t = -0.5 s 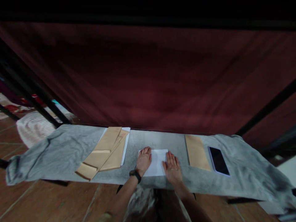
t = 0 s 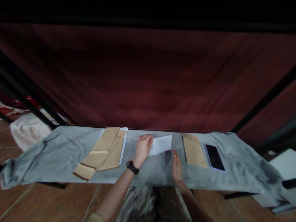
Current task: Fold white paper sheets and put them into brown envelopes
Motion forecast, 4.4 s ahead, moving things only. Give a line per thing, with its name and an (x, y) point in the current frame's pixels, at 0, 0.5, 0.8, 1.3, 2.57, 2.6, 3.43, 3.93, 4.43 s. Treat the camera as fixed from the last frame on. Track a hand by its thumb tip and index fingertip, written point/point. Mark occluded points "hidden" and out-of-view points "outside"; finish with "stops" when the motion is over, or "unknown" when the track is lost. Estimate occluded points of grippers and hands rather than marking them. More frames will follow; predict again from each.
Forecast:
folded white paper sheet: (158, 146) (153, 159) stops
left hand: (150, 142)/(152, 143) (147, 172)/(153, 169) (150, 173)/(154, 169) (149, 166)/(148, 157) (145, 160)/(142, 152) (145, 161)/(142, 152) (145, 161)/(142, 152) (140, 158)/(139, 151) (141, 163)/(139, 162)
right hand: (175, 158)/(174, 151) (176, 159)/(176, 152) (160, 159)/(159, 152) (155, 160)/(156, 153) (153, 158)/(156, 151) (152, 158)/(154, 151) (163, 162)/(165, 154) (156, 177)/(156, 167) (156, 177)/(155, 166)

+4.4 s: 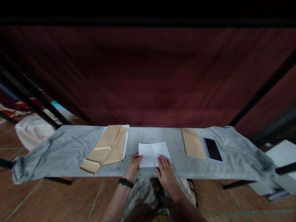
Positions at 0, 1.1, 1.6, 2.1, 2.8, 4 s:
folded white paper sheet: (154, 154) (158, 150) (156, 150) (155, 158) (152, 160) (152, 155)
right hand: (158, 169)/(157, 159) (166, 150)/(163, 149) (170, 152)/(170, 152) (170, 168)/(162, 161) (165, 176)/(157, 166) (163, 163)/(161, 163)

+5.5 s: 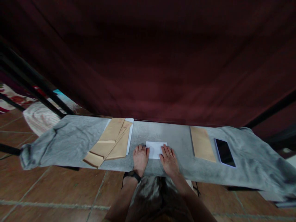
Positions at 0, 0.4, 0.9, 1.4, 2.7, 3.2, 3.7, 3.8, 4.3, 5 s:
folded white paper sheet: (156, 150) (157, 150) (157, 150) (157, 150) (157, 150) (156, 150) (157, 151) (158, 152) (162, 155) (160, 154)
left hand: (147, 149)/(145, 150) (158, 153)/(157, 146) (161, 154)/(155, 145) (160, 154)/(155, 145) (148, 148)/(147, 141) (148, 144)/(149, 142) (152, 143)/(149, 143) (153, 141)/(151, 143) (154, 156)/(153, 151) (161, 162)/(161, 152)
right hand: (161, 155)/(161, 147) (162, 155)/(161, 147) (168, 154)/(167, 146) (164, 166)/(163, 156) (164, 165)/(163, 156) (165, 165)/(163, 156) (164, 165)/(164, 154) (165, 161)/(163, 154) (169, 158)/(167, 157) (172, 159)/(170, 157)

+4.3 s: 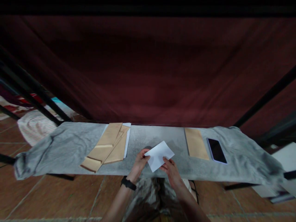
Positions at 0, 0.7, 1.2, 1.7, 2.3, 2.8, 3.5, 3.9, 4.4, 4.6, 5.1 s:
left hand: (151, 157)/(150, 153) (158, 163)/(158, 154) (153, 164)/(154, 154) (149, 161)/(147, 151) (151, 157)/(149, 148) (150, 158)/(150, 150) (152, 159)/(149, 150) (150, 165)/(152, 157) (146, 164)/(152, 160) (148, 156)/(150, 155) (147, 157)/(147, 151)
right hand: (165, 158)/(163, 157) (168, 160)/(167, 159) (160, 166)/(158, 157) (166, 165)/(164, 156) (166, 165)/(165, 156) (155, 159)/(156, 151) (164, 161)/(166, 152) (164, 161)/(165, 152) (165, 161)/(165, 153) (167, 161)/(165, 157) (170, 155)/(167, 156)

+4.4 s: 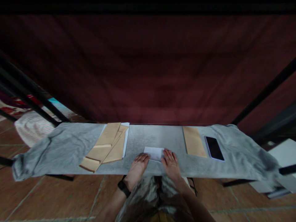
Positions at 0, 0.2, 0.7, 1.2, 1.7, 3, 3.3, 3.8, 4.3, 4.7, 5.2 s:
left hand: (145, 163)/(151, 158) (146, 155)/(148, 154) (145, 156)/(145, 150) (153, 157)/(153, 150) (151, 158)/(151, 149) (159, 159)/(155, 150) (157, 161)/(154, 151) (157, 161)/(154, 151) (152, 157)/(150, 149) (147, 155)/(147, 148) (147, 148)/(150, 148)
right hand: (163, 160)/(163, 152) (165, 160)/(163, 156) (168, 154)/(166, 154) (167, 154)/(166, 152) (156, 158)/(156, 150) (162, 160)/(162, 150) (162, 160)/(162, 151) (161, 163)/(158, 156) (161, 160)/(161, 152) stops

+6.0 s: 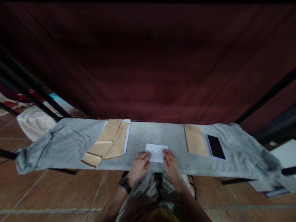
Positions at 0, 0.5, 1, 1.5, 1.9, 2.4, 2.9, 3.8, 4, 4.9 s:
left hand: (147, 161)/(151, 159) (157, 156)/(156, 147) (152, 156)/(150, 147) (151, 156)/(147, 148) (157, 153)/(155, 146) (149, 148)/(151, 144) (147, 147)/(149, 148) (146, 146)/(144, 149) (148, 149)/(146, 151) (148, 153)/(148, 150)
right hand: (166, 158)/(162, 152) (163, 160)/(162, 152) (158, 157)/(158, 149) (162, 159)/(164, 149) (162, 159)/(163, 149) (162, 159)/(163, 150) (162, 159)/(163, 149) (166, 160)/(164, 151) (162, 164)/(157, 153) (170, 154)/(169, 153)

